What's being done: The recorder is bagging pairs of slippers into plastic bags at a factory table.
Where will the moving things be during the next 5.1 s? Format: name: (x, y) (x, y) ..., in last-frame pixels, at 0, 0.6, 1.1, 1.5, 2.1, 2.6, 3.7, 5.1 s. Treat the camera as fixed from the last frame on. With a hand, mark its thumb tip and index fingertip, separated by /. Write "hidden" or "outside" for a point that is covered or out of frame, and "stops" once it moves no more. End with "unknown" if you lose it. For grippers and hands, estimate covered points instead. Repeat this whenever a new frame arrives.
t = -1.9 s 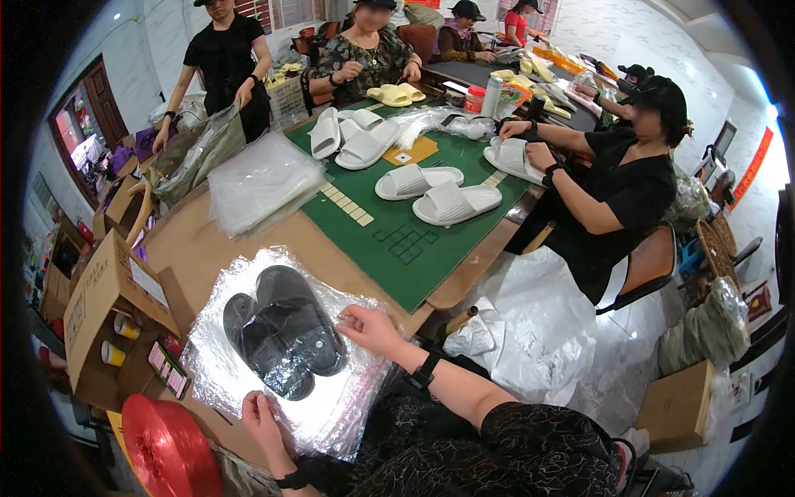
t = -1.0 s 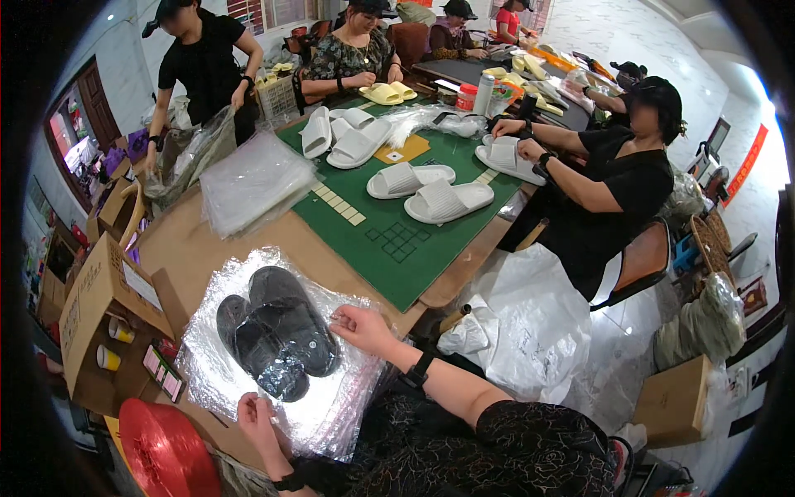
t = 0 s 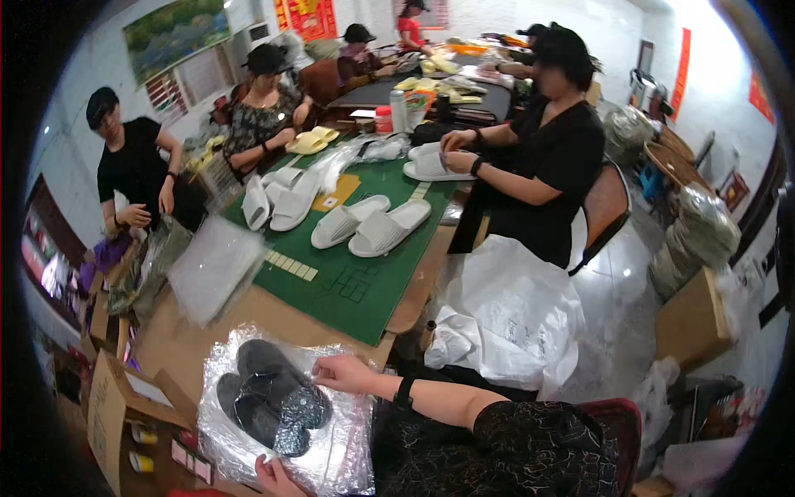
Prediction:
left hand: (273, 461)/(275, 459) (275, 457)/(266, 450) (272, 458)/(265, 450) (302, 467)/(269, 452) (287, 466)/(283, 459) (278, 465)/(280, 459) (286, 470)/(285, 469) (299, 454)/(303, 437)
right hand: (318, 380)/(321, 370) (322, 376)/(324, 367) (322, 377)/(324, 367) (331, 381)/(322, 362) (337, 369)/(337, 357) (330, 362)/(321, 359) (319, 358)/(325, 343) (320, 421)/(312, 391)

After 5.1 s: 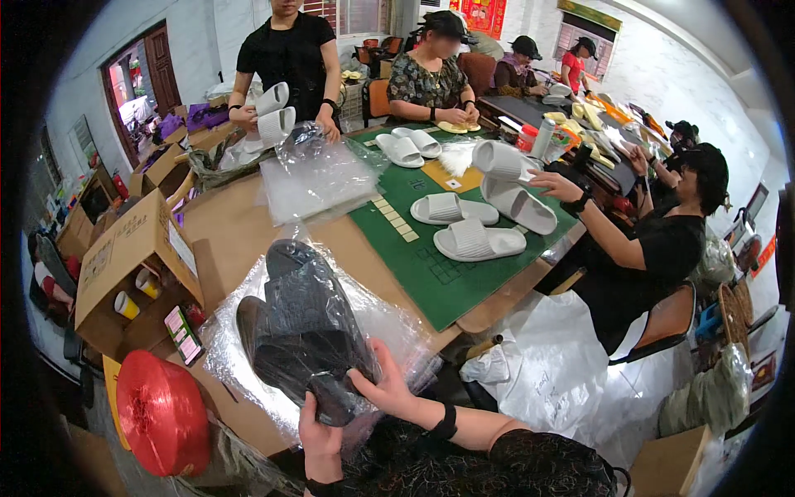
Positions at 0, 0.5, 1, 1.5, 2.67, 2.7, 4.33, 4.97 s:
pair of black slippers in a clear bag: (304, 329) (289, 343) (296, 347) (296, 348) (301, 346) (301, 346) hidden hidden
left hand: (305, 392)/(318, 378) (314, 402)/(320, 386) (311, 391)/(319, 385) (314, 396)/(317, 386) (315, 397)/(320, 386) (315, 397)/(320, 386) (230, 458)/(228, 451) (256, 484)/(260, 485)
right hand: (351, 373)/(359, 342) (358, 384)/(358, 329) (718, 442)/(684, 446) (689, 483)/(684, 459) (366, 342)/(368, 334) (365, 344)/(368, 336) (371, 345)/(373, 341) (371, 345)/(374, 341)

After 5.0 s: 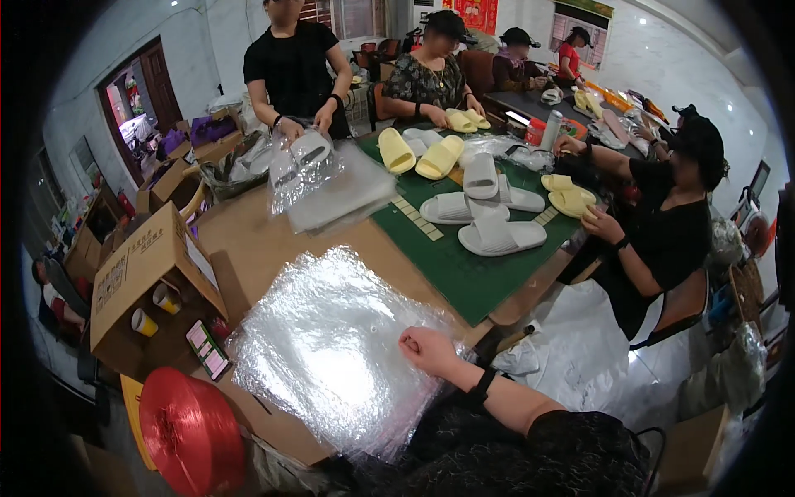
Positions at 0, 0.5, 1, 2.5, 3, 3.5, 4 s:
pair of light grey slippers: (486, 225) (486, 225) (485, 223) (449, 252) (407, 339) (433, 317) (412, 334)
left hand: (288, 496)/outside (360, 416)/(349, 401) (376, 398)/(353, 373) (376, 397)/(353, 372) (363, 398)/(344, 370) (364, 404)/(350, 373) outside
right hand: (403, 346)/(406, 343) (399, 351)/(397, 338) (486, 232)/(504, 219) (450, 251)/(456, 253) (395, 338)/(402, 327) (444, 320)/(450, 314) (429, 333)/(433, 325)

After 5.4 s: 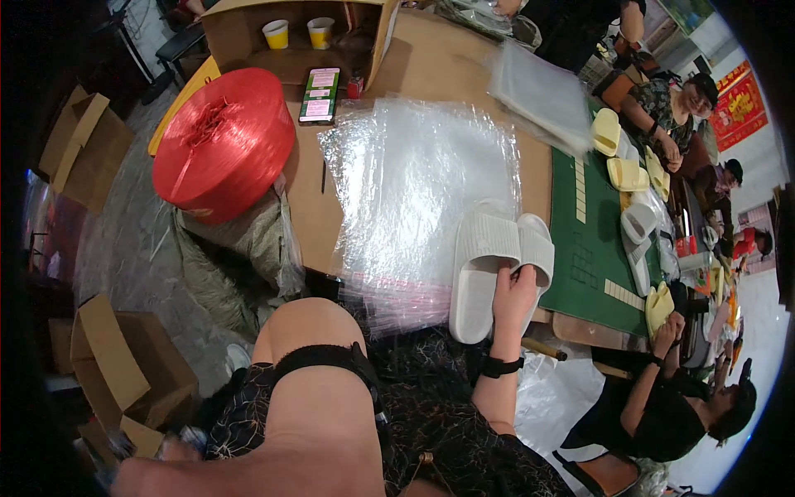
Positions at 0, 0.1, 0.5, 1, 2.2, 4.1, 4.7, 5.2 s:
pair of light grey slippers: (498, 261) (498, 260) (499, 262) (509, 263) (539, 320) (553, 311) (482, 304) (467, 310)
clear plastic bag: (422, 211) (422, 211) (422, 211) (422, 211) (422, 211) (448, 213) (438, 200) (428, 216)
left hand: outside (417, 488)/(440, 491) (417, 450)/(432, 451) (426, 278)/(435, 257) (432, 282)/(444, 247) (435, 256)/(438, 236) (439, 234)/(443, 226) (477, 285)/(473, 276)
right hand: (505, 266)/(515, 273) (507, 265)/(515, 274) (509, 266)/(517, 273) (514, 272)/(522, 272) (538, 328)/(549, 318) (552, 327)/(566, 313) (482, 322)/(493, 308) (485, 279)/(499, 281)

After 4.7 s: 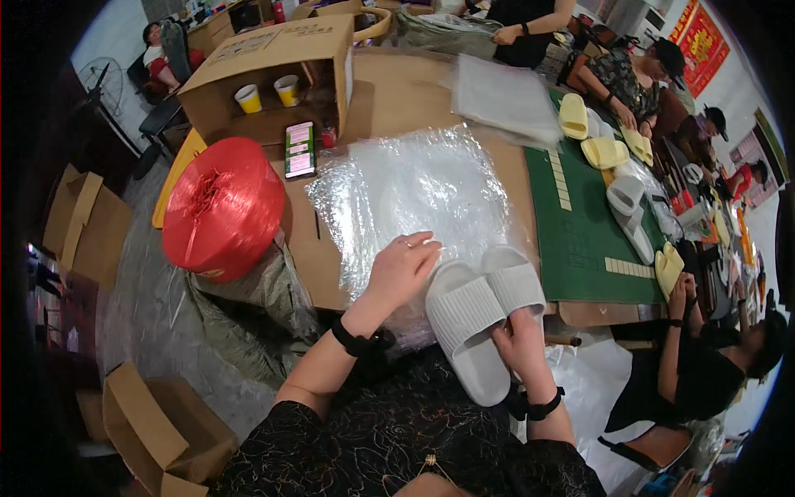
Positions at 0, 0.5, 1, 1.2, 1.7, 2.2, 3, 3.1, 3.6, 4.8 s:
pair of light grey slippers: (486, 313) (477, 322) (465, 219) (450, 214) (453, 216) (440, 215) (447, 221) (447, 221) (447, 221) (445, 241)
clear plastic bag: (429, 226) (418, 245) (428, 234) (427, 233) (436, 230) (426, 233) (442, 239) stops
left hand: (434, 257)/(437, 249) (478, 296)/(473, 289) (471, 312)/(480, 302) (453, 308)/(460, 283) (409, 296)/(426, 267) (398, 291)/(417, 265) (379, 292)/(388, 269) (371, 293)/(378, 268) (363, 299)/(354, 263) (369, 293)/(362, 302)
right hand: (492, 331)/(501, 315) (489, 290)/(503, 289) (486, 233)/(493, 224) (458, 220)/(474, 204) (439, 287)/(455, 246) (441, 278)/(461, 246) (458, 322)/(459, 302) (485, 323)/(483, 313) (513, 316)/(507, 290) (519, 289)/(516, 296)

